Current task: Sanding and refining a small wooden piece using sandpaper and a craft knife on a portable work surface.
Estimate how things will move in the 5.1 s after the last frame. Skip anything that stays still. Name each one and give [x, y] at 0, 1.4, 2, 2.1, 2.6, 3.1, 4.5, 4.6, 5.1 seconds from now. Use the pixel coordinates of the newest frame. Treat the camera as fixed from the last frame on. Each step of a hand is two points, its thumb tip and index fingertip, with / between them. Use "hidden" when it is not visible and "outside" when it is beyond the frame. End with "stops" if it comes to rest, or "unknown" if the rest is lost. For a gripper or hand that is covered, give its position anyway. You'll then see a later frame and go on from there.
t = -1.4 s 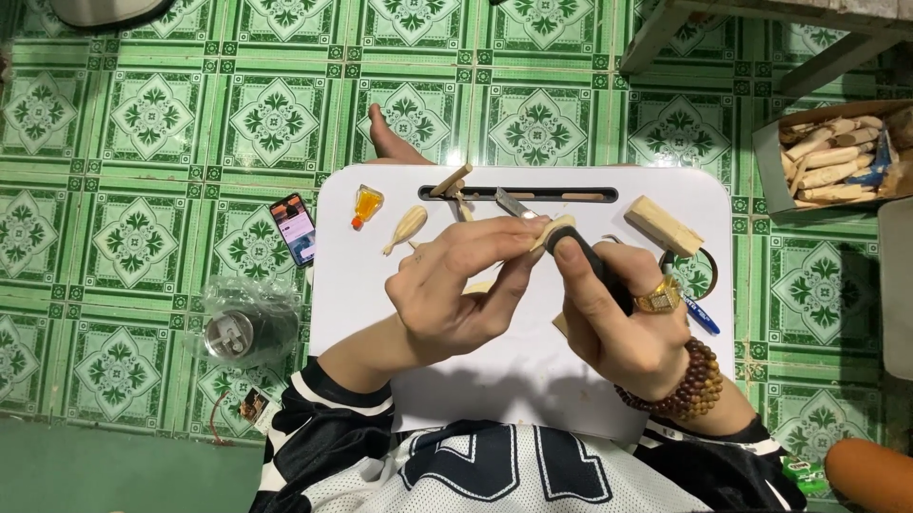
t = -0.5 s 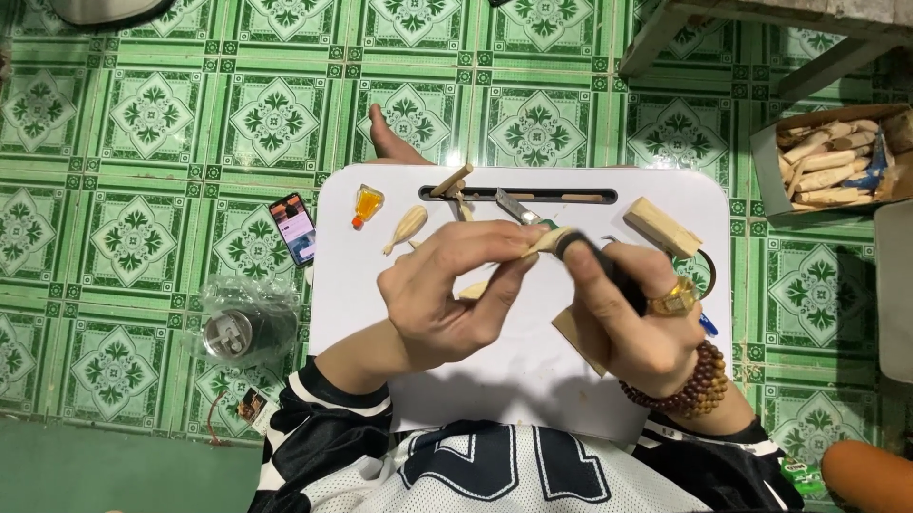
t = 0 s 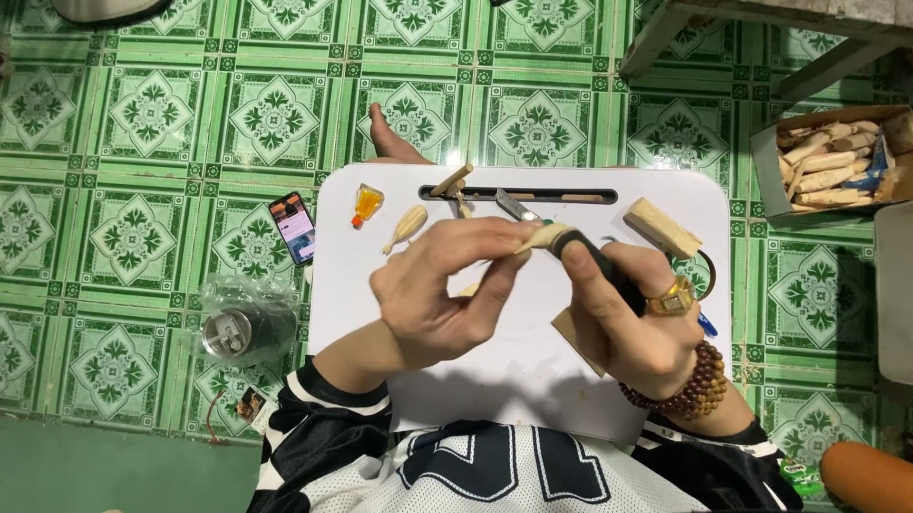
small carved wooden piece with pointed tips: [545, 237] [550, 243] [547, 242] [553, 248] [542, 239] [581, 269] [581, 229] [568, 225] [581, 231]
dark flat sanding stick: [599, 268] [605, 271] [590, 276] [596, 274] [593, 276] [652, 282] [603, 273] [596, 266] [600, 275]
left hand: [519, 252]/[512, 239] [514, 264]/[513, 248] [526, 244]/[528, 251] [541, 255]/[546, 258] [521, 258]/[524, 250] [567, 269]/[568, 268] [534, 246]/[578, 199] [521, 243]/[564, 196] [527, 250]/[573, 201]
right hand: [582, 266]/[570, 249] [581, 268]/[576, 251] [587, 277]/[548, 252] [588, 279]/[548, 250] [585, 275]/[548, 251] [611, 279]/[614, 231] [583, 272]/[577, 239] [586, 267]/[577, 231] [594, 276]/[590, 236]

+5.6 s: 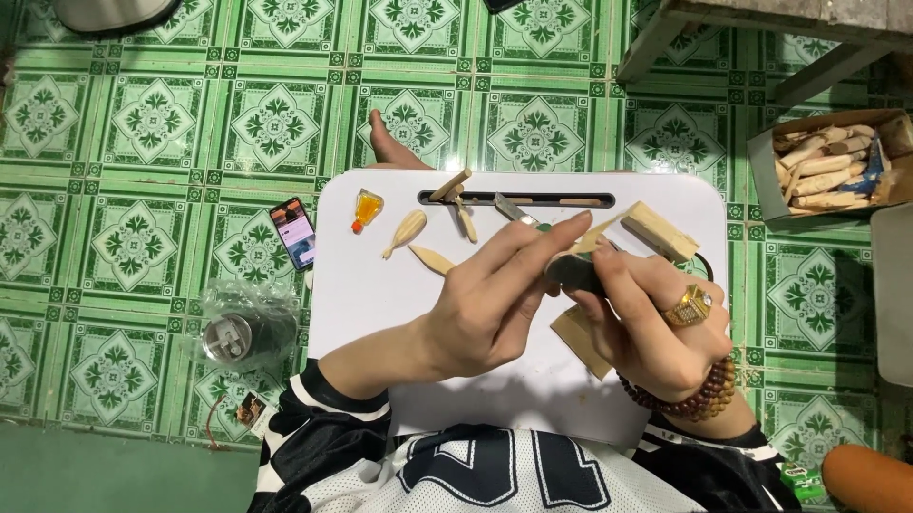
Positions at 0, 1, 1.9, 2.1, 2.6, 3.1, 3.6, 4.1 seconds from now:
small carved wooden piece with pointed tips: [592, 237] [573, 237] [568, 231] [582, 231] stops
dark flat sanding stick: [599, 282] [595, 281] [607, 273] [610, 273] [630, 283] [607, 283] [618, 275] [611, 288]
left hand: [540, 262]/[579, 214] [527, 254]/[566, 214] [539, 260]/[562, 211] [545, 263]/[572, 213] [548, 277]/[568, 225] [540, 274]/[566, 232] [544, 279]/[573, 233] [540, 278]/[571, 239]
right hand: [587, 285]/[592, 249] [593, 282]/[590, 248] [591, 272]/[566, 247] [570, 271]/[573, 252] [599, 274]/[599, 265] [580, 282]/[576, 262] [589, 263]/[587, 253] [579, 275]/[573, 270]

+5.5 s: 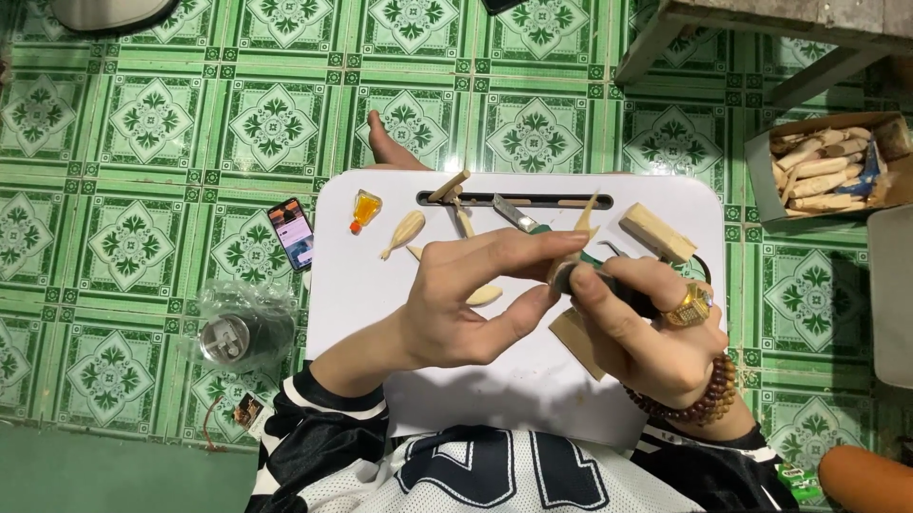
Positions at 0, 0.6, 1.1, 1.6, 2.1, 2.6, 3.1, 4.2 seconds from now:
small carved wooden piece with pointed tips: [582, 231] [558, 260] [560, 258] [542, 269] [522, 286] [527, 298] [537, 261] [544, 248]
dark flat sanding stick: [611, 288] [630, 284] [625, 284] [611, 281] [590, 296] [600, 285] [590, 278] [606, 280]
left hand: [542, 294]/[573, 241] [536, 302]/[554, 245] [536, 281]/[548, 243] [528, 285]/[534, 248] [508, 273]/[531, 266] [520, 267]/[545, 281] [525, 250]/[559, 247] [535, 261]/[554, 231]
right hand: [576, 281]/[572, 273] [593, 276]/[594, 264] [592, 280]/[592, 263] [577, 273]/[574, 261] [557, 296]/[552, 289] [565, 279]/[564, 276] [567, 277]/[557, 269] [582, 265]/[569, 254]

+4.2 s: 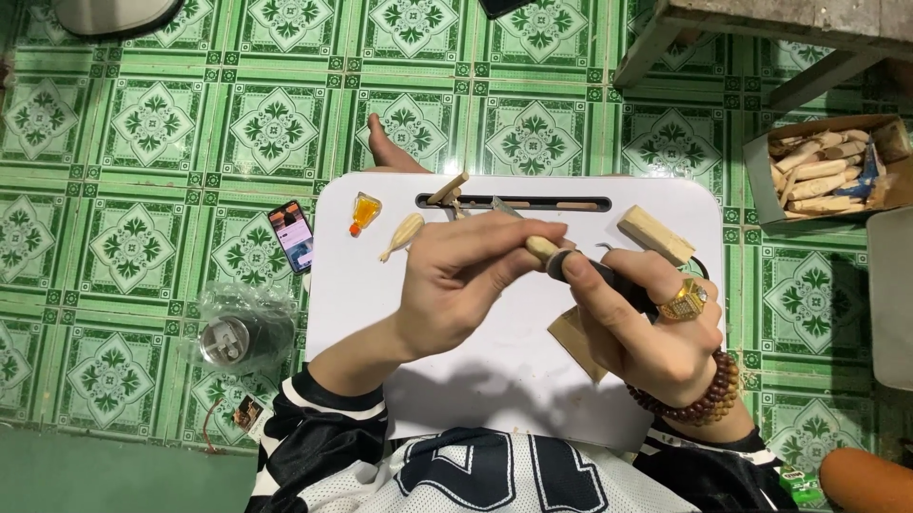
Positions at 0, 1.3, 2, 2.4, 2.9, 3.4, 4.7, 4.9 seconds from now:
small carved wooden piece with pointed tips: [544, 249] [556, 272] [540, 267] stops
dark flat sanding stick: [605, 282] [620, 275] [590, 285] [607, 274] [588, 286] [586, 289] [612, 277] [600, 289]
left hand: [535, 263]/[553, 233] [539, 272]/[574, 240] [529, 265]/[564, 234] [534, 271]/[572, 242] [530, 264]/[567, 238] stops
right hand: [581, 267]/[568, 256] [598, 271]/[615, 240] [562, 305]/[560, 281] [570, 283]/[571, 274] [562, 296]/[557, 280] [564, 300]/[557, 284] [590, 284]/[581, 273] [581, 293]/[574, 284]

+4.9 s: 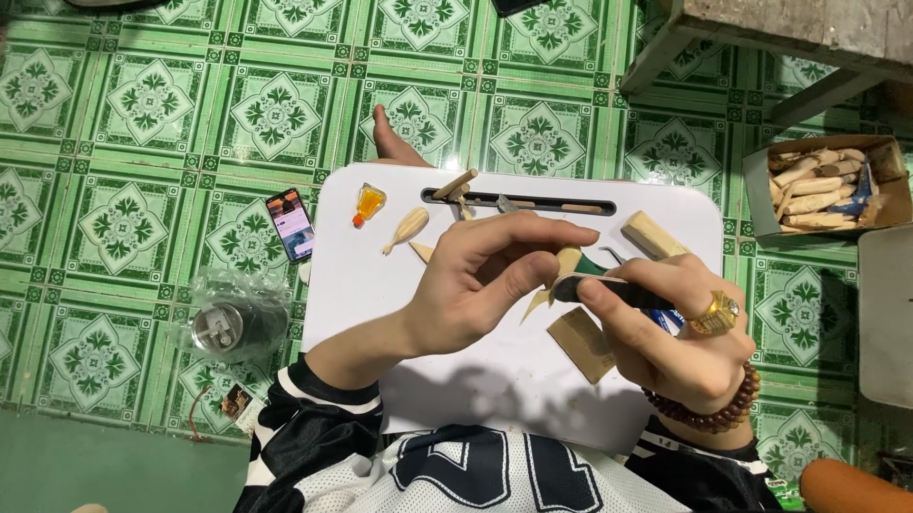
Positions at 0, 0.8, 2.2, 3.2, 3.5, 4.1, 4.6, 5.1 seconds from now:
small carved wooden piece with pointed tips: [558, 274] [555, 274] [572, 266] [569, 259] [565, 253] [585, 249] [569, 275] [571, 282]
dark flat sanding stick: [613, 292] [599, 295] [616, 290] [630, 286] [629, 280] [630, 280] [654, 283] [623, 295]
left hand: [551, 265]/[584, 239] [547, 263]/[565, 244] [555, 276]/[594, 244] [560, 274]/[583, 239] [551, 266]/[575, 231] [552, 278]/[587, 253] [553, 273]/[589, 253] [552, 291]/[594, 258]
right hand: [592, 296]/[587, 286] [574, 309]/[570, 293] [583, 291]/[587, 282] [599, 281]/[595, 265] [601, 278]/[597, 264] [606, 282]/[600, 262] [632, 288]/[614, 260] [615, 291]/[582, 281]

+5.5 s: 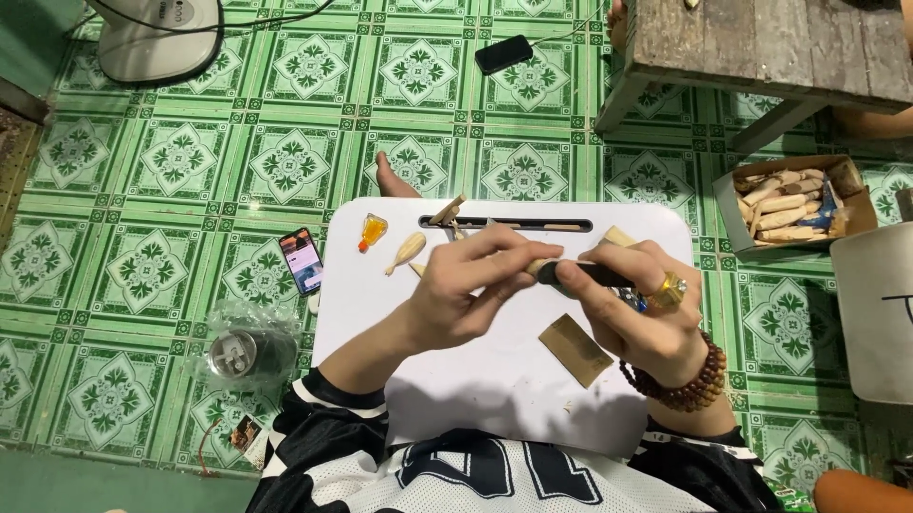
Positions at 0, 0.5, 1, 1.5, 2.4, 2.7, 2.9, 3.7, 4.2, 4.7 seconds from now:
dark flat sanding stick: [589, 275] [585, 277] [593, 274] [613, 268] [594, 267] [596, 265] [597, 272] [581, 277] [584, 279] [583, 287]
left hand: [527, 274]/[554, 249] [539, 278]/[566, 257] [523, 273]/[548, 247] [529, 272]/[557, 241] [528, 275]/[546, 245] [517, 269]/[534, 234] [525, 270]/[542, 236] [533, 273]/[555, 249] [526, 271]/[545, 247] [541, 280]/[559, 256]
right hand: [587, 276]/[551, 265] [582, 280]/[550, 267] [585, 273]/[551, 263] [590, 260]/[593, 235] [579, 269]/[546, 252] [588, 267]/[558, 254] [590, 276]/[553, 265] [584, 283]/[538, 266] [580, 282]/[540, 267] [571, 290]/[541, 282]

